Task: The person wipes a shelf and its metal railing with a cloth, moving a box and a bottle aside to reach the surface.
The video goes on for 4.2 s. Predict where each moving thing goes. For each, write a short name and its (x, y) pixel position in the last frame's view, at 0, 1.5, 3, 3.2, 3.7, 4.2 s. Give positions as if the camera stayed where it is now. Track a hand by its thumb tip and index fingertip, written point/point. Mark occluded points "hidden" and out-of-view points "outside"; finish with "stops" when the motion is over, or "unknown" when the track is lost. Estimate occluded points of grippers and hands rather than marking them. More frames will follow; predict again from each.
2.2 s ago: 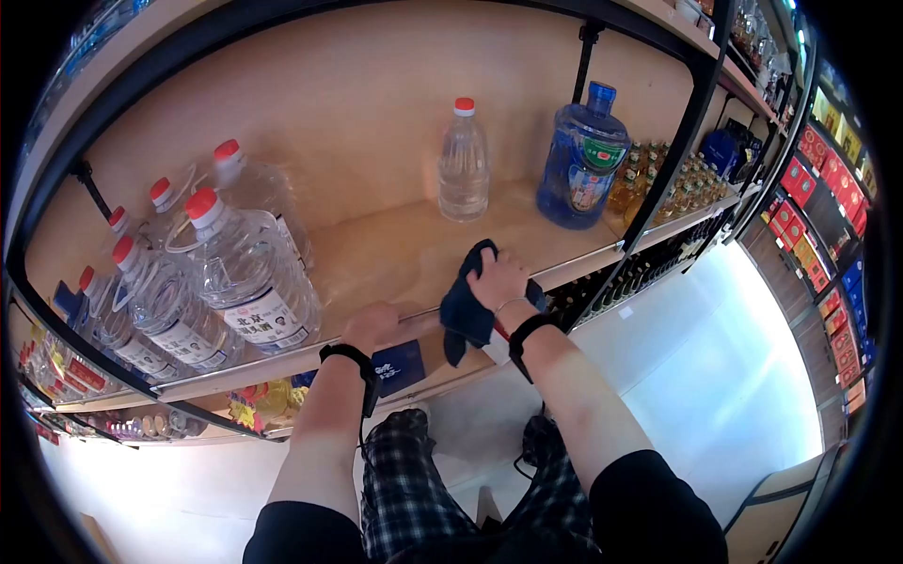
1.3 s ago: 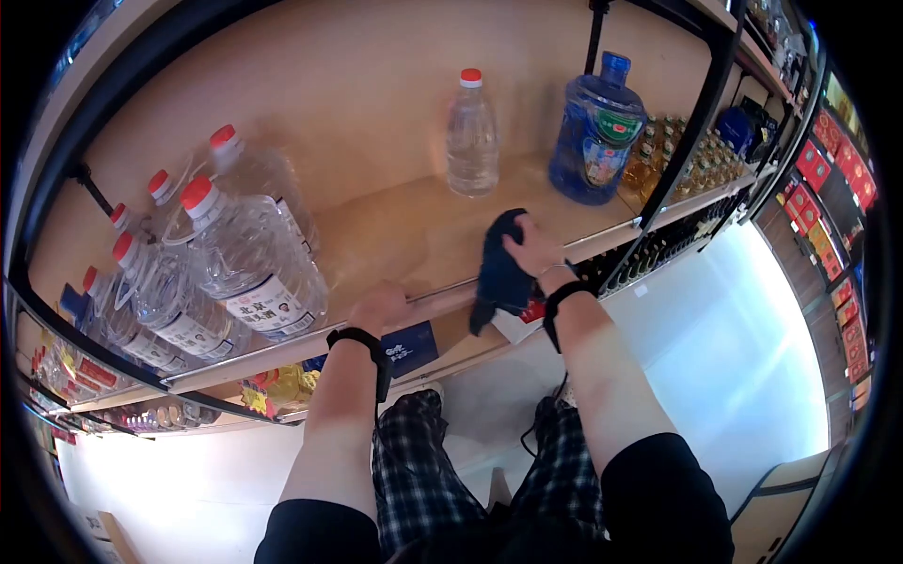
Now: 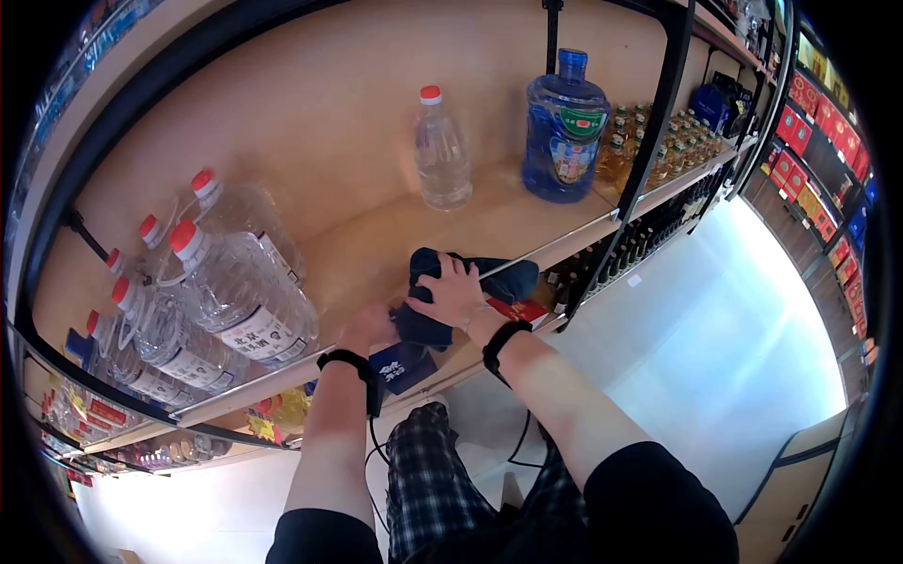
dark blue cloth: (459, 286) (449, 291) (422, 292) (418, 283) (398, 304) (408, 297)
left hand: (395, 327)/(394, 314) (407, 319)/(396, 318) (443, 308)/(412, 261) (458, 293)/(435, 264) (382, 315)/(371, 306) (400, 304)/(390, 302)
right hand: (412, 305)/(422, 283) (494, 279)/(505, 252) (449, 312)/(436, 268) (447, 305)/(441, 269) (465, 314)/(434, 275) (469, 303)/(453, 267)

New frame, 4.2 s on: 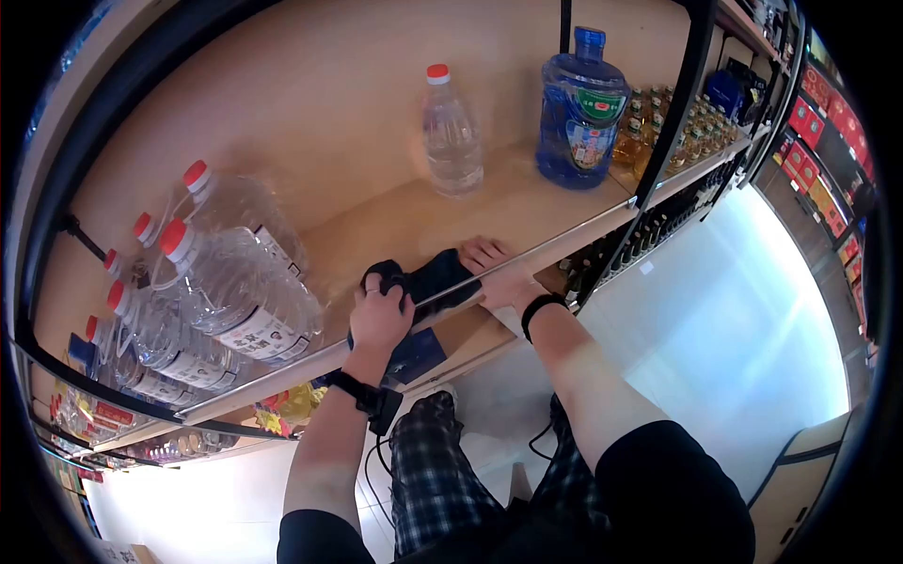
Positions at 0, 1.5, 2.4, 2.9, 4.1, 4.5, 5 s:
dark blue cloth: (416, 289) (448, 270) (405, 300) (405, 300) (408, 305) (412, 308) (425, 304)
left hand: (408, 298)/(398, 296) (474, 260)/(461, 258) (389, 359)/(379, 345) (382, 363)/(356, 330) (398, 350)/(381, 293) stops
right hand: (481, 296)/(464, 257) (478, 295)/(465, 255) (476, 289)/(461, 248) (474, 295)/(461, 250) (379, 300)/(383, 274) (387, 291)/(397, 273) (392, 301)/(407, 285)

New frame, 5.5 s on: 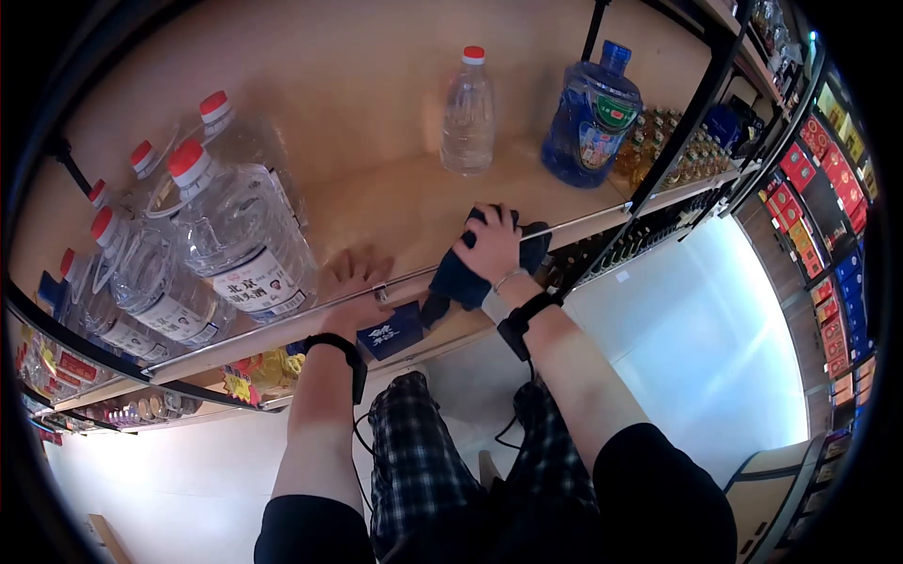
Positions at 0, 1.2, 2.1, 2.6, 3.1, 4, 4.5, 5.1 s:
dark blue cloth: (480, 265) (521, 245) (528, 238) (495, 248) (493, 254) (489, 247) (493, 251) (501, 249)
right hand: (456, 245)/(466, 227) (470, 242)/(479, 230) (492, 232)/(495, 233) (407, 255)/(421, 261) (413, 263)/(431, 266) (396, 258)/(413, 267) (443, 279)/(441, 254) (436, 264)/(439, 260)

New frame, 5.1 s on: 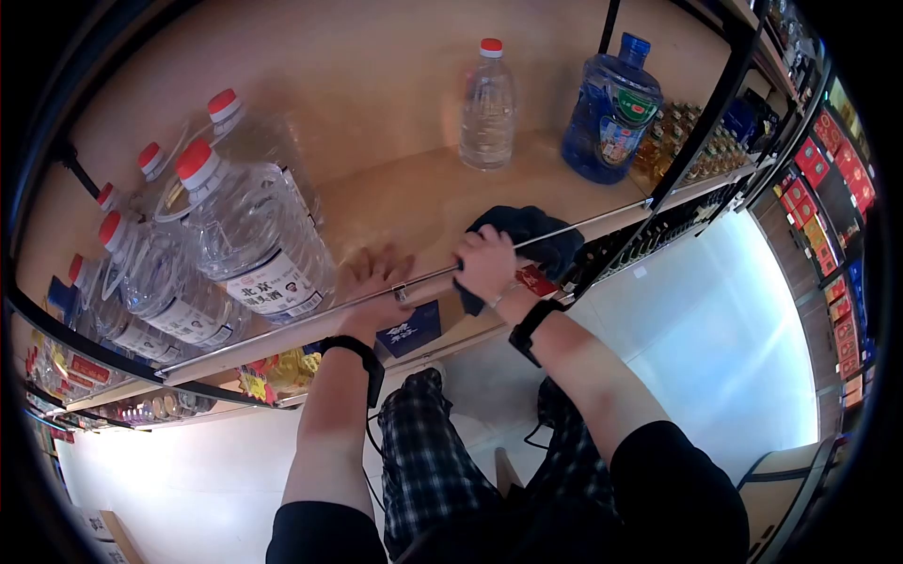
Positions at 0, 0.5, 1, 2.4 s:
dark blue cloth: (522, 247) (518, 246) (550, 239) (500, 251)
right hand: (457, 263)/(459, 258) (460, 275)/(464, 259) (508, 250)/(514, 235) (414, 287)/(420, 271)

